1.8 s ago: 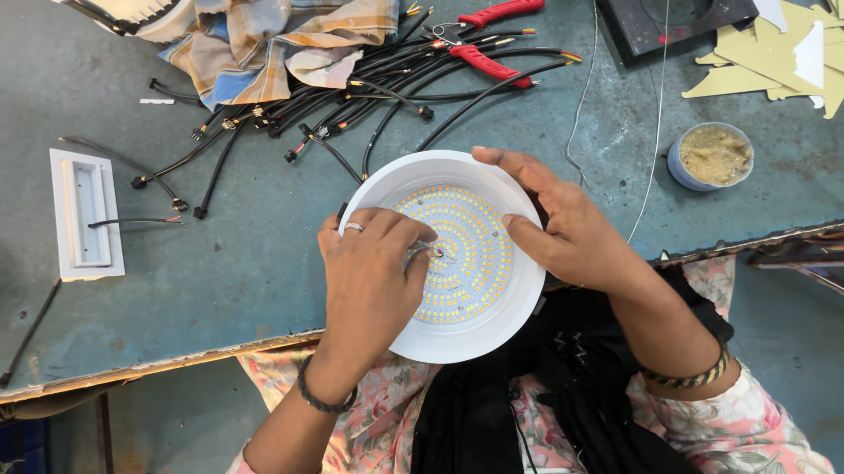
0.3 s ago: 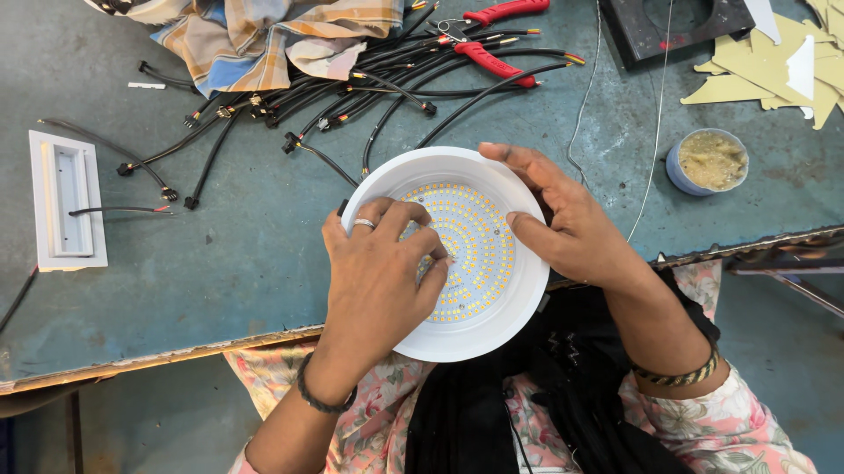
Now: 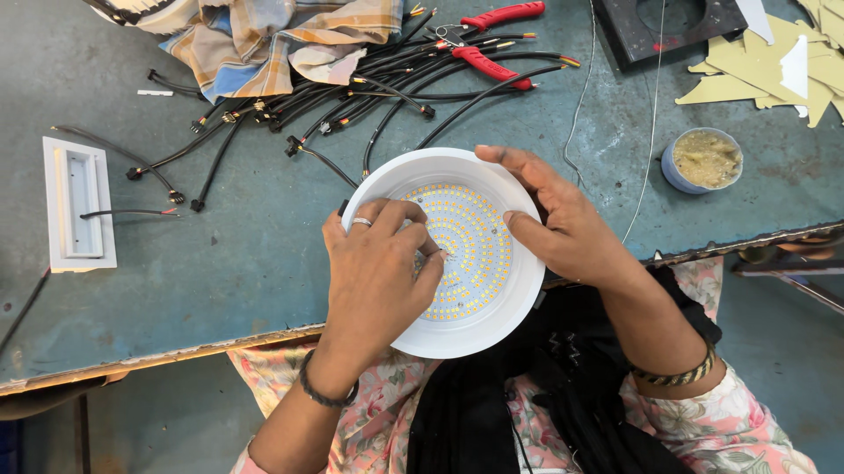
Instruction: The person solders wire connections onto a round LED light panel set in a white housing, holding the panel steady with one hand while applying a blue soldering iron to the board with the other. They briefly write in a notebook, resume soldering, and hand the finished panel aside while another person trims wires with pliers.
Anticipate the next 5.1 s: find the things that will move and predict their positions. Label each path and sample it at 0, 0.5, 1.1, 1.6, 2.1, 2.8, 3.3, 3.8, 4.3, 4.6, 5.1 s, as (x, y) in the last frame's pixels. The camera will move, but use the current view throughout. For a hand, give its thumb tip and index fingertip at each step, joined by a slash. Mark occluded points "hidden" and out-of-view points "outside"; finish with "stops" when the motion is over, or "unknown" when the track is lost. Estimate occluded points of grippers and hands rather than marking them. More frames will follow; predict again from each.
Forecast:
round white LED light housing: (443, 253) (445, 250) (448, 249) (445, 253) (438, 259) (432, 260) (404, 265) (454, 249) (421, 257) (332, 245) (331, 242)
left hand: (439, 254)/(427, 256) (442, 256)/(432, 256) (440, 254)/(432, 253) (439, 255)/(431, 255) (435, 254)/(431, 252) (428, 251)/(422, 245) (418, 264)/(409, 256) (448, 244)/(438, 235) (423, 249)/(421, 228) (337, 242)/(335, 232) (344, 254)/(331, 249)
right hand: (514, 219)/(485, 156) (518, 217)/(490, 153) (521, 217)/(491, 154) (514, 219)/(488, 158) (513, 226)/(488, 165) (497, 222)/(480, 160) outside (574, 294)/(568, 262) (513, 291)/(490, 261) (575, 418)/(564, 412) (655, 387)/(642, 375)

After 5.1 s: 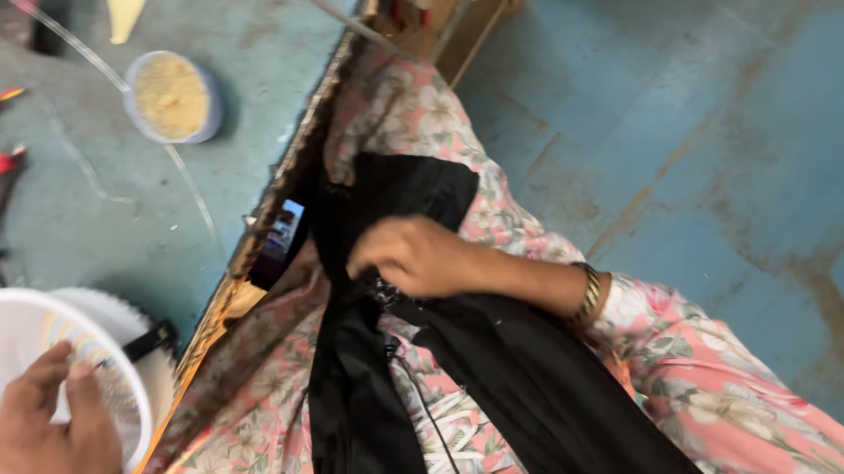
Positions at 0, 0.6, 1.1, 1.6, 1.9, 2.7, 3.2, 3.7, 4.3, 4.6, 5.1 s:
round white LED light housing: (59, 388) (146, 317) (142, 294) (143, 286) (148, 276) (120, 299) (120, 301) (124, 301) stops
green-handled wire stripper: hidden hidden hidden hidden (487, 94) (156, 242) (167, 251) (176, 260) (169, 274) (184, 271) (173, 281)
left hand: (82, 385)/(75, 387) (157, 323)/(156, 312) (142, 295)/(140, 296) (142, 289)/(141, 292) (134, 282)/(144, 283) (111, 307)/(116, 299) (111, 308)/(118, 303) (117, 309)/(124, 307) stops
right hand: (384, 264)/(357, 271) (301, 113)/(293, 94) (274, 66)/(266, 33) (356, 56)/(350, 12) (513, 117)/(474, 79) (130, 289)/(186, 224) (157, 308)/(198, 232) (162, 312)/(198, 237) (169, 317)/(187, 263) (181, 310)/(193, 249) (182, 329)/(189, 263)

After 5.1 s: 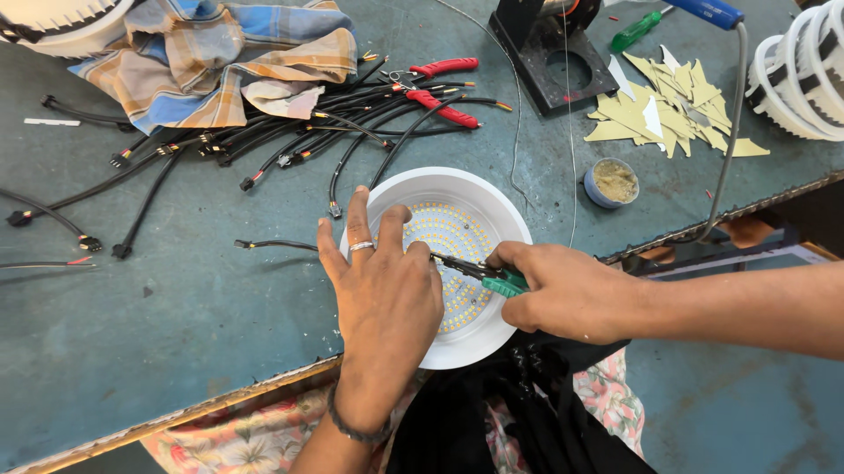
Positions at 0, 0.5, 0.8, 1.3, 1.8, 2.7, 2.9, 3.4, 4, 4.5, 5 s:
green-handled wire stripper: (501, 279) (501, 267) (498, 270) (506, 256) (496, 249) (482, 258) (481, 258) (481, 258) (491, 262) (513, 109) (394, 97)
left hand: (428, 265)/(416, 267) (419, 263)/(410, 264) (415, 267)/(408, 266) (424, 260)/(412, 247) (435, 259)/(422, 254) (427, 258)/(416, 258) (422, 260)/(414, 260) (418, 260)/(412, 260) (409, 265)/(402, 258) (411, 273)/(404, 265) (426, 280)/(430, 272)
right hand: (502, 317)/(494, 273) (518, 300)/(496, 246) (513, 303)/(494, 247) (530, 291)/(496, 254) (536, 280)/(515, 262) (514, 284)/(493, 254) (505, 279)/(492, 255) (507, 279)/(499, 261) (515, 293)/(491, 244) (539, 160)/(518, 98) (398, 120)/(380, 67)

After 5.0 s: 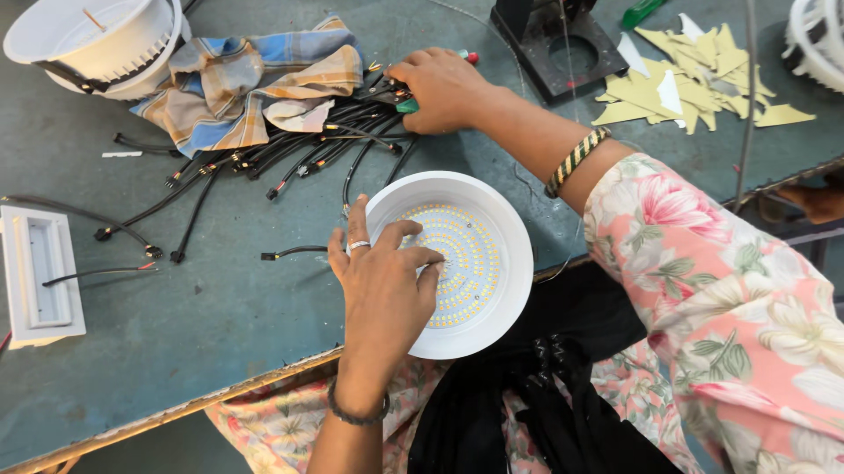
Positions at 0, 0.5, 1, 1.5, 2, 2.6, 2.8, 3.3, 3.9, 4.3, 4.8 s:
round white LED light housing: (442, 265) (449, 260) (454, 258) (455, 252) (426, 263) (462, 246) (459, 243) (464, 240) stops
green-handled wire stripper: (406, 100) (429, 85) stops
small blue tub of flux paste: (622, 166) (622, 166) (622, 166) (622, 166) (622, 166) (509, 221) (493, 221) (490, 225) (487, 226) (500, 222) (629, 158)
left hand: (436, 268)/(439, 261) (448, 266)/(444, 258) (450, 266)/(444, 258) (450, 257)/(452, 254) (432, 262)/(432, 254) (458, 248)/(452, 245) (463, 245)/(449, 236) (460, 239)/(447, 231) (459, 241)/(447, 231) (463, 244)/(450, 235) (455, 245)/(449, 245)
right hand: (412, 121)/(392, 74) (499, 238)/(487, 216) (493, 233)/(485, 204) (519, 223)/(490, 167) (597, 203)/(666, 124) (525, 257)/(529, 167) (516, 250)/(490, 165) (513, 260)/(496, 165) (511, 260)/(491, 166) (519, 254)/(512, 158) (615, 201)/(703, 101)

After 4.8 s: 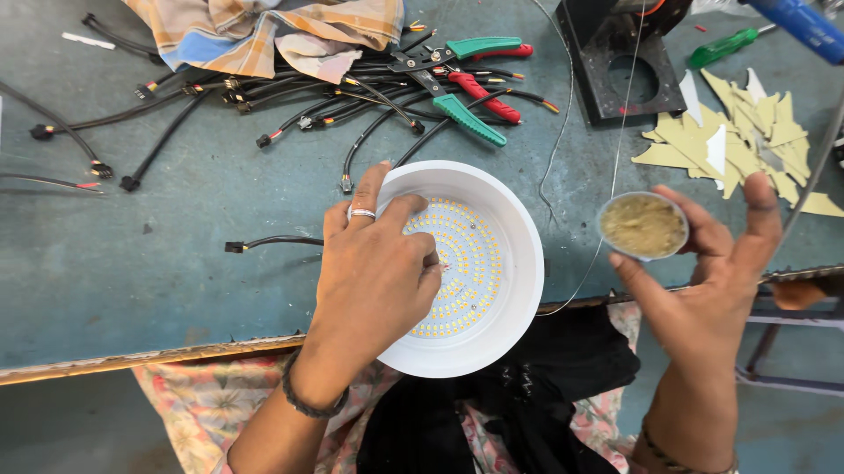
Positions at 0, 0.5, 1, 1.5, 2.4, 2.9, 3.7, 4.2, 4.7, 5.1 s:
round white LED light housing: (446, 269) (447, 260) (442, 258) (443, 259) (448, 256) (450, 258) (463, 254) (430, 268) stops
small blue tub of flux paste: (642, 225) (657, 220) (663, 222) (662, 221) (674, 206) (663, 196) stops
blue soldering iron: (794, 16) (794, 16) (794, 16) (794, 16) (794, 16) (794, 16) (794, 16) (794, 16) outside outside
left hand: (432, 266)/(426, 264) (427, 266)/(426, 262) (428, 267)/(428, 257) (425, 258)/(428, 252) (429, 253)/(434, 228) (429, 255)/(430, 251) (438, 252)/(442, 230) (423, 260)/(428, 254) stops
right hand: (612, 261)/(739, 188) (620, 246)/(726, 192) (619, 243)/(722, 193) (615, 242)/(718, 191) (621, 242)/(713, 182) (623, 241)/(727, 176) (722, 192)/(776, 141) (745, 60)/(773, 43) outside outside

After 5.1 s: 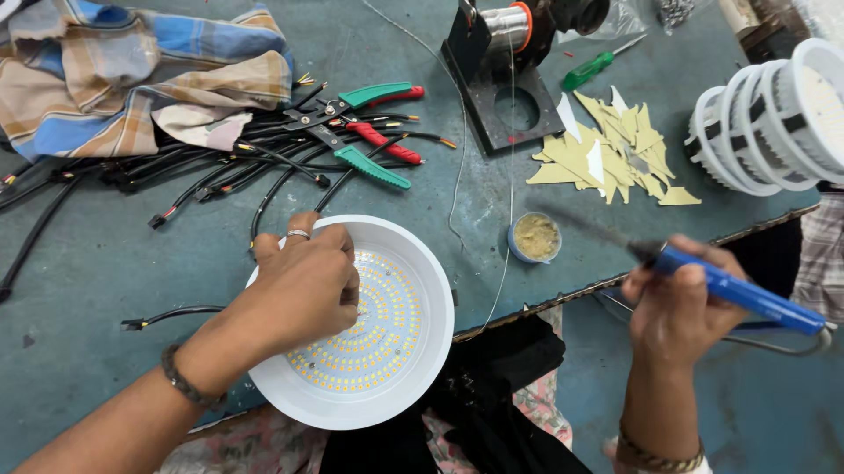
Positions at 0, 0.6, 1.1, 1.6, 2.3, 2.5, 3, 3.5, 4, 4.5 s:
round white LED light housing: (350, 321) (351, 322) (352, 323) (352, 322) (362, 316) (379, 304) (388, 297) (393, 292) stops
blue soldering iron: (699, 273) (626, 294) (625, 292) (623, 286) (621, 257) (651, 262) (554, 275) (544, 271) (536, 274) (557, 271)
left hand: (343, 314)/(348, 303) (345, 315)/(350, 305) (345, 315)/(350, 305) (346, 315)/(351, 306) (353, 313)/(359, 296) (361, 309)/(363, 281) (361, 302)/(368, 271) (366, 293)/(373, 265) stops
right hand: (690, 267)/(683, 250) (601, 281)/(608, 271) (599, 280)/(607, 270) (597, 274)/(602, 264) (644, 246)/(624, 249) (661, 254)/(639, 256) (522, 272)/(524, 260) (510, 270)/(511, 254) (503, 274)/(506, 261) (525, 267)/(531, 253)

